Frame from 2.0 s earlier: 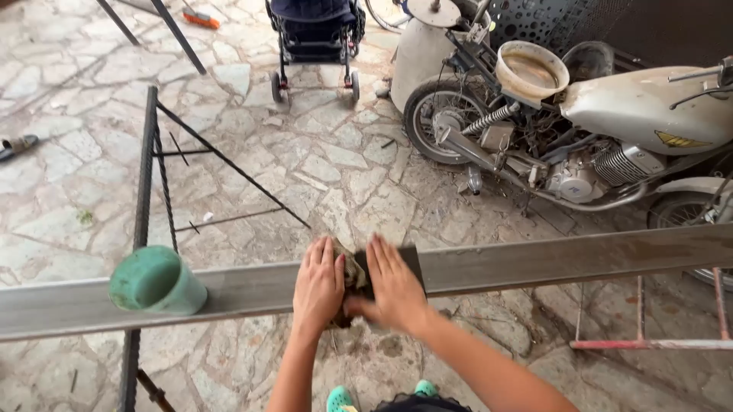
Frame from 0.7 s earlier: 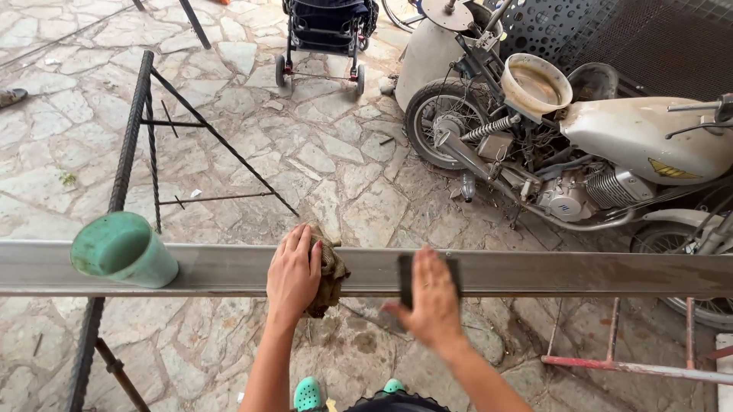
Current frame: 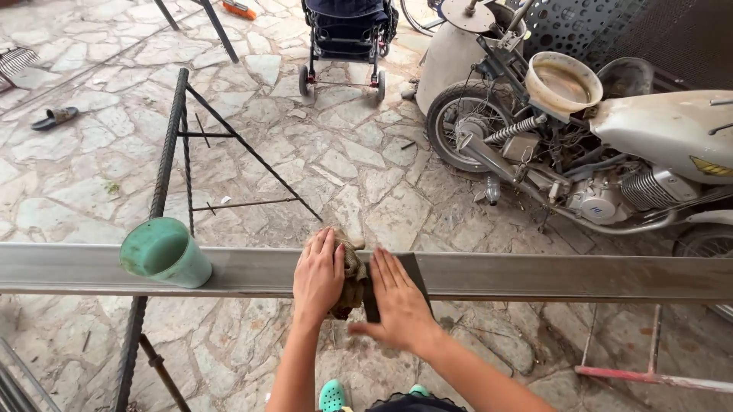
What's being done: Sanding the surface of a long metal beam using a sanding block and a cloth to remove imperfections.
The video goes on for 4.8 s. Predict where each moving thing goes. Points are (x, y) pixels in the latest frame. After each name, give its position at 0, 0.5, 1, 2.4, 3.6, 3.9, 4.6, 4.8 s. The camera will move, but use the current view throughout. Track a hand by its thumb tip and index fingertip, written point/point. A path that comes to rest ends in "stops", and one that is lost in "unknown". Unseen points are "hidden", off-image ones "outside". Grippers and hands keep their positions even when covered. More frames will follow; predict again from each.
dark sandpaper sheet: (396, 286) (410, 268) (381, 261) (465, 282) (450, 289) (401, 271) (465, 285) (479, 256)
left hand: (342, 248)/(333, 231) (340, 246)/(336, 231) (341, 246)/(333, 229) (338, 250)/(330, 235) (337, 251)/(330, 233) (339, 253)/(338, 233) (343, 317)/(340, 237) (350, 312)/(342, 238)
right hand: (343, 330)/(371, 256) (373, 295)/(393, 239) (341, 283)/(364, 234) (411, 313)/(451, 257) (398, 313)/(438, 260) (368, 293)/(387, 244) (453, 306)/(464, 254) (434, 244)/(482, 221)

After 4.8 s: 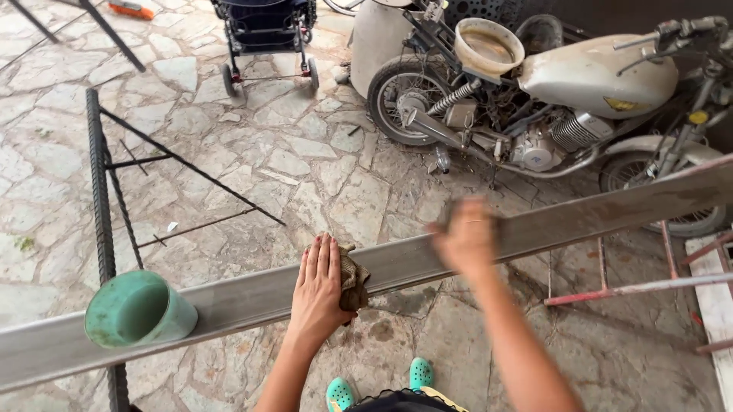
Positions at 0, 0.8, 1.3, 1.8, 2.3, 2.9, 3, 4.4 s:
dark sandpaper sheet: (471, 228) (509, 238) (510, 241) (532, 221) (539, 225) (525, 227) (463, 235) (462, 232)
dirty brown cloth: (346, 282) (347, 284) (344, 284) (342, 280) (433, 270) (381, 278) (358, 287) (364, 283)
left hand: (356, 313)/(334, 241) (365, 319)/(333, 241) (362, 322)/(335, 242) (355, 276)/(323, 239) (462, 244)/(439, 229) (360, 259)/(337, 241) (336, 244)/(313, 235) (347, 237)/(331, 234)
right hand: (426, 226)/(465, 194) (471, 228)/(515, 209) (468, 238)/(508, 213) (493, 222)/(529, 194) (502, 229)/(530, 201) (483, 249)/(505, 206) (427, 271)/(438, 218) (417, 248)/(447, 205)

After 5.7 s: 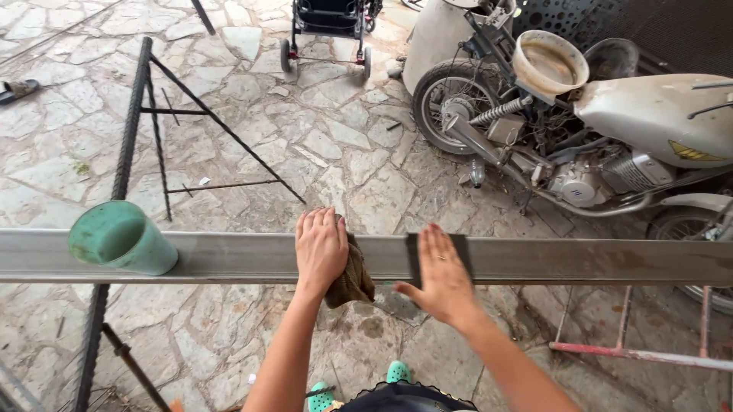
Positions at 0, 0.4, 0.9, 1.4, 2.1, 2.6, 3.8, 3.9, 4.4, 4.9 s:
dark sandpaper sheet: (439, 261) (488, 242) (428, 240) (410, 280) (404, 270) (433, 268) (476, 262) (454, 246) (408, 267) (475, 270)
right hand: (391, 294)/(422, 235) (435, 245)/(475, 215) (374, 253)/(414, 211) (369, 340)/(387, 258) (360, 316)/(382, 243) (385, 314)/(412, 246) (428, 276)/(465, 231) (401, 256)/(441, 212) (363, 303)/(388, 238) (419, 309)/(458, 244)

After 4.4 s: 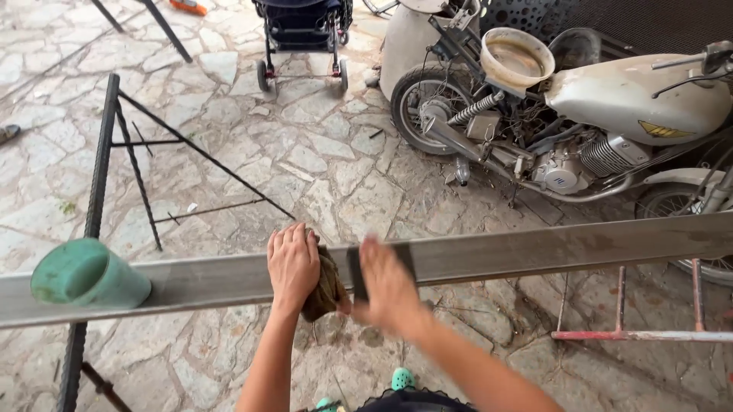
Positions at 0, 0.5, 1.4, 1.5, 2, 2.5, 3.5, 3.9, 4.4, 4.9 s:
dark sandpaper sheet: (383, 272) (447, 268) (445, 247) (407, 276) (422, 279) (430, 245) (440, 287) (434, 276) (484, 259) (435, 249)
right hand: (342, 313)/(359, 246) (396, 313)/(429, 244) (393, 269)/(426, 219) (364, 334)/(382, 252) (390, 338)/(395, 259) (389, 275)/(411, 218) (386, 323)/(421, 259) (381, 310)/(418, 253) (432, 270)/(474, 230) (385, 276)/(430, 226)

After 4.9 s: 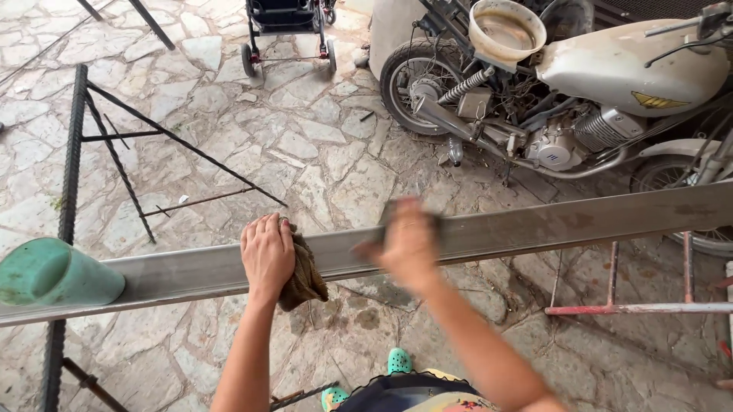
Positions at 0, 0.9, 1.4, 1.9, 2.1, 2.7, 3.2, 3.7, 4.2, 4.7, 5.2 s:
dark sandpaper sheet: (411, 231) (420, 260) (448, 225) (424, 239) (424, 241) (397, 230) (371, 266) (382, 225) (356, 259) (386, 267) (379, 232)
right hand: (360, 261)/(407, 208) (373, 292)/(403, 230) (400, 247)/(428, 195) (395, 274)/(393, 215) (400, 269)/(402, 207) (358, 258)/(374, 204) (345, 318)/(341, 246) (341, 248)/(363, 195) (317, 286)/(331, 234) (339, 314)/(368, 244) (327, 250)/(364, 203)

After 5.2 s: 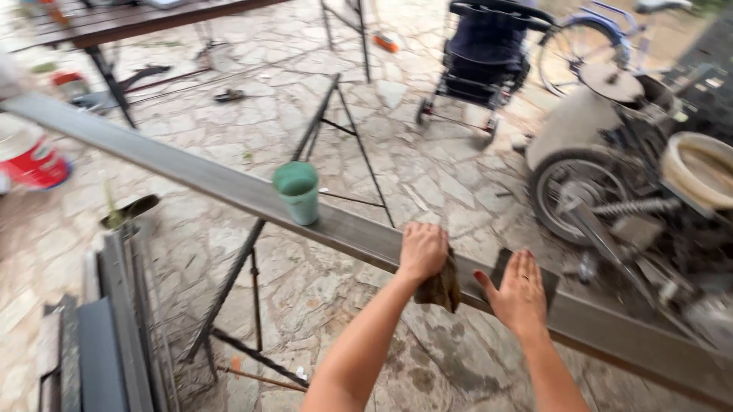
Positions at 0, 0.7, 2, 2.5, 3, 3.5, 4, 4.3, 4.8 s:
dark sandpaper sheet: (522, 284) (513, 283) (514, 285) (513, 285) (517, 295) (511, 293) (521, 246) (377, 190) (277, 171)
right hand: (471, 274)/(516, 254) (471, 290)/(503, 252) (473, 292)/(500, 253) (473, 294)/(500, 254) (508, 317)/(520, 279) (501, 340)/(519, 309) (555, 244)/(561, 261) (400, 175)/(413, 193) (275, 159)/(289, 160)

